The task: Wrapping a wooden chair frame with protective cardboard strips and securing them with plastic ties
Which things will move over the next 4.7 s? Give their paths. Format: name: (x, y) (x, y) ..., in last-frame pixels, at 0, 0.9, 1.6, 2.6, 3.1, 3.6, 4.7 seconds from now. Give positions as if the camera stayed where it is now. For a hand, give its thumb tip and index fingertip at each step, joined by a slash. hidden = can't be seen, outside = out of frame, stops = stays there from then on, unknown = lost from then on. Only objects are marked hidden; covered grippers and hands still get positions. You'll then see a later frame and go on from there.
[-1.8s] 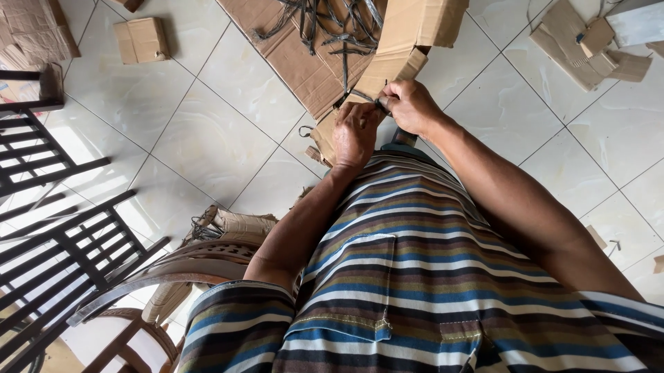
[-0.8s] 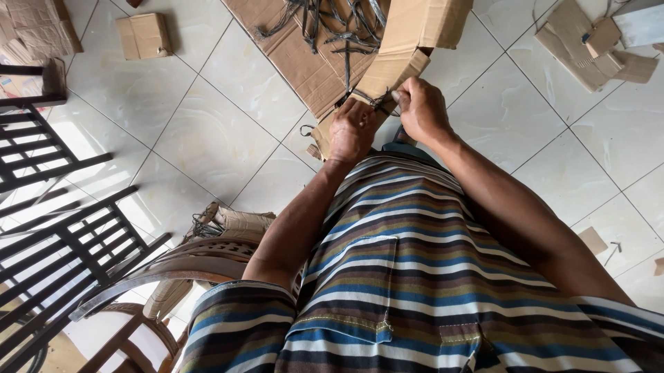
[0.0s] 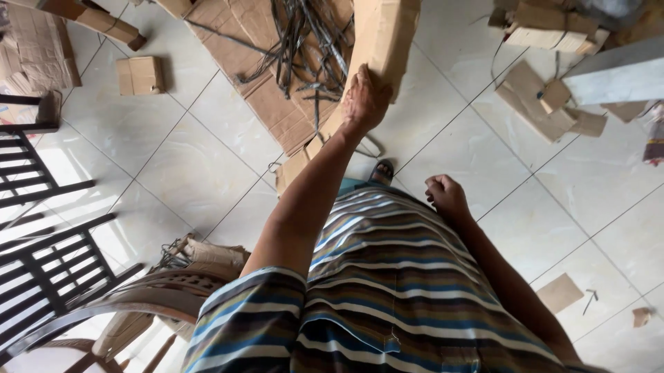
dark plastic tie: hidden hidden hidden (314, 29) (368, 6) (404, 13) outside
folded cardboard strip: (337, 122) (357, 66) (364, 73) (356, 73) (370, 46) stops
left hand: (387, 87)/(365, 65) (392, 94)/(377, 75) (396, 75)/(368, 58) (412, 38)/(383, 24) (307, 8)/outside (287, 29)/(305, 24) outside
right hand: (430, 182)/(427, 188) (367, 38)/(372, 21) (357, 41)/(363, 27) (315, 35)/(314, 37) outside outside outside

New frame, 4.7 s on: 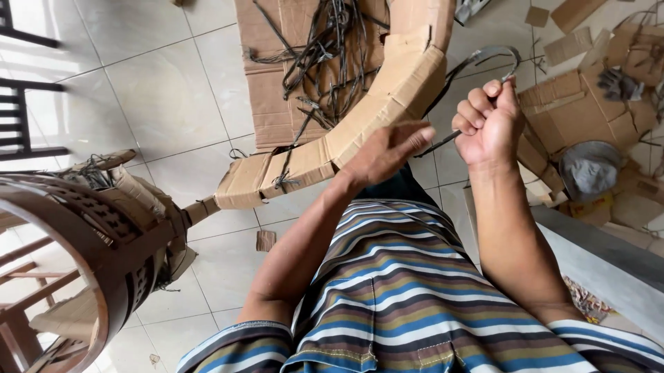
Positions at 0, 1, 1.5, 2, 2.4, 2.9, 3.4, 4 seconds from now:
dark plastic tie: (479, 60) (426, 144) (427, 161) (372, 117) (373, 105) (428, 137) (371, 89) (388, 102)
folded cardboard strip: (368, 119) (360, 123) (375, 145) (380, 164) (381, 144) (370, 114) (349, 119) (339, 125)
left hand: (434, 131)/(433, 124) (369, 133)/(372, 137) (377, 104)/(374, 111) (371, 113)/(371, 122) (375, 86)/(377, 94) (360, 66)/(364, 77) (403, 101)/(405, 100) (409, 118)/(411, 90)
right hand: (513, 77)/(495, 93) (441, 156)/(428, 160) (427, 151)/(423, 156) (417, 151)/(416, 157) (417, 158)/(418, 165) (436, 143)/(431, 149) (414, 116)/(420, 127) (419, 117)/(420, 126)

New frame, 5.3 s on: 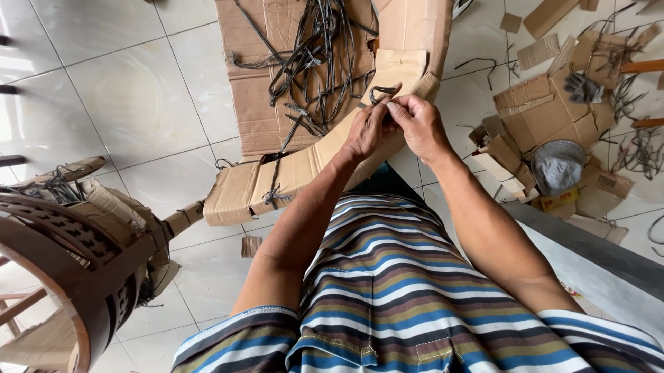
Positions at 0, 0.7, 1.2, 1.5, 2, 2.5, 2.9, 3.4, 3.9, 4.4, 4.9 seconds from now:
dark plastic tie: (382, 96) (410, 111) (422, 116) (403, 114) (398, 114) (393, 112) (395, 114) (394, 117) (393, 119) (390, 120) (387, 118)
left hand: (391, 94)/(401, 121) (399, 101)/(402, 106) (405, 113)/(401, 113) (405, 112)/(402, 116) (406, 104)/(400, 111) (402, 96)/(399, 109) (403, 97)/(403, 108) (400, 125)/(391, 120) (380, 122)/(376, 125) (378, 127)/(373, 127) (387, 124)/(384, 131)
right hand: (388, 103)/(386, 106) (458, 96)/(449, 104) (479, 115)/(484, 114) (408, 125)/(410, 98) (397, 124)/(404, 114) (398, 125)/(397, 114) (396, 130)/(394, 128) (393, 122)/(392, 121) (406, 121)/(405, 123) (406, 132)/(401, 133) (410, 140)/(403, 141)

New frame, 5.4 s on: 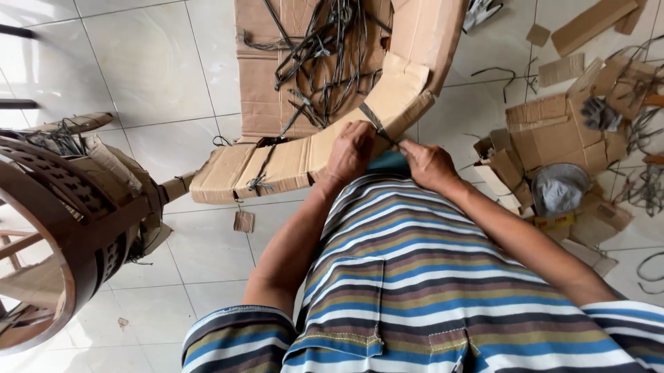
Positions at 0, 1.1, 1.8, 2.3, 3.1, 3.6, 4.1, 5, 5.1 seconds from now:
left hand: (373, 135)/(372, 139) (384, 136)/(385, 134) (388, 120)/(386, 117) (387, 138)/(376, 107) (386, 134)/(378, 108) (381, 138)/(382, 120) (382, 142)/(379, 134) (384, 141)/(382, 143) (384, 142)/(383, 147)
right hand: (405, 153)/(399, 151) (408, 106)/(401, 106) (394, 124)/(392, 125) (386, 125)/(392, 122) (387, 126)/(389, 126) (394, 131)/(395, 133) (384, 131)/(383, 137) stops

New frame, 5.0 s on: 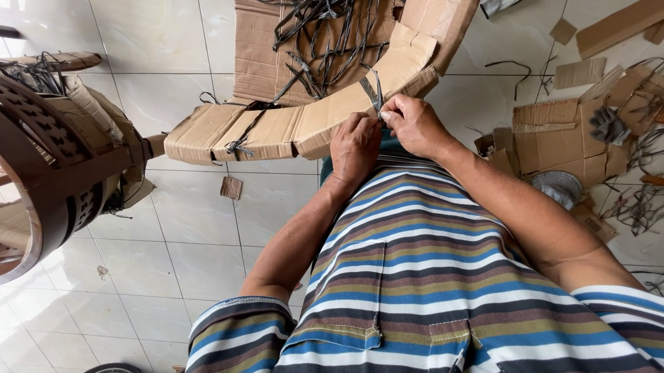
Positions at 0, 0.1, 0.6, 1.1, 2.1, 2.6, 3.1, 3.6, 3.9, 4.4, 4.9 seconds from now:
folded cardboard strip: (327, 116) (327, 116) (327, 116) (327, 116) (333, 111) (340, 124) (343, 136) (341, 104) (341, 101) (329, 108) (329, 108)
left hand: (379, 122)/(377, 123) (378, 123)/(376, 129) (372, 122)/(370, 129) (370, 123)/(361, 119) (423, 58)/(410, 54) (414, 19)/(403, 39) (402, 36)/(400, 57) (421, 54)/(415, 71) (427, 36)/(412, 55) (424, 32)/(409, 50) (428, 36)/(412, 51)
right hand: (384, 113)/(382, 117) (384, 113)/(382, 117) (390, 103)/(398, 109) (435, 77)/(439, 75) outside outside outside outside outside (344, 23)/(338, 21) (349, 24)/(344, 22)

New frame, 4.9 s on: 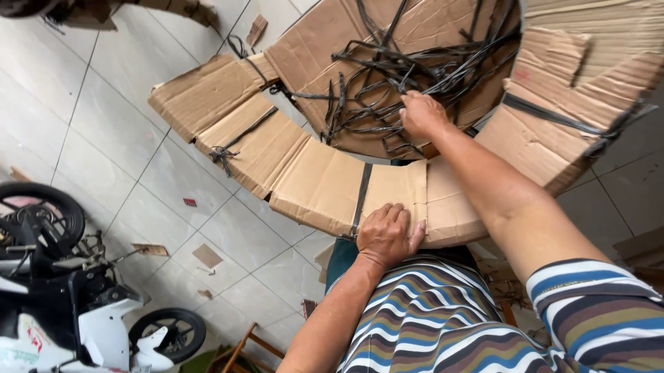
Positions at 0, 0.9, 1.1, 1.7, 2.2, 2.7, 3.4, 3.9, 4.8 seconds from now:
dark plastic tie: (407, 89) (437, 249) (418, 258) (399, 251) (438, 260) (430, 271) (492, 270) (443, 227) (416, 171)
left hand: (423, 224)/(408, 214) (398, 214)/(404, 206) (409, 252)/(431, 238) (344, 197)/(354, 195) (356, 218)/(362, 216) (433, 255)/(429, 257) (437, 190)/(427, 181) (433, 157)/(423, 155) (403, 124)/(396, 126)
right hand: (402, 112)/(401, 100) (482, 237)/(494, 206) (429, 269)/(437, 237) (446, 293)/(436, 280) (506, 297)/(496, 298) (441, 293)/(433, 279) (493, 278)/(487, 273) (446, 231)/(438, 226) (418, 175)/(411, 178)

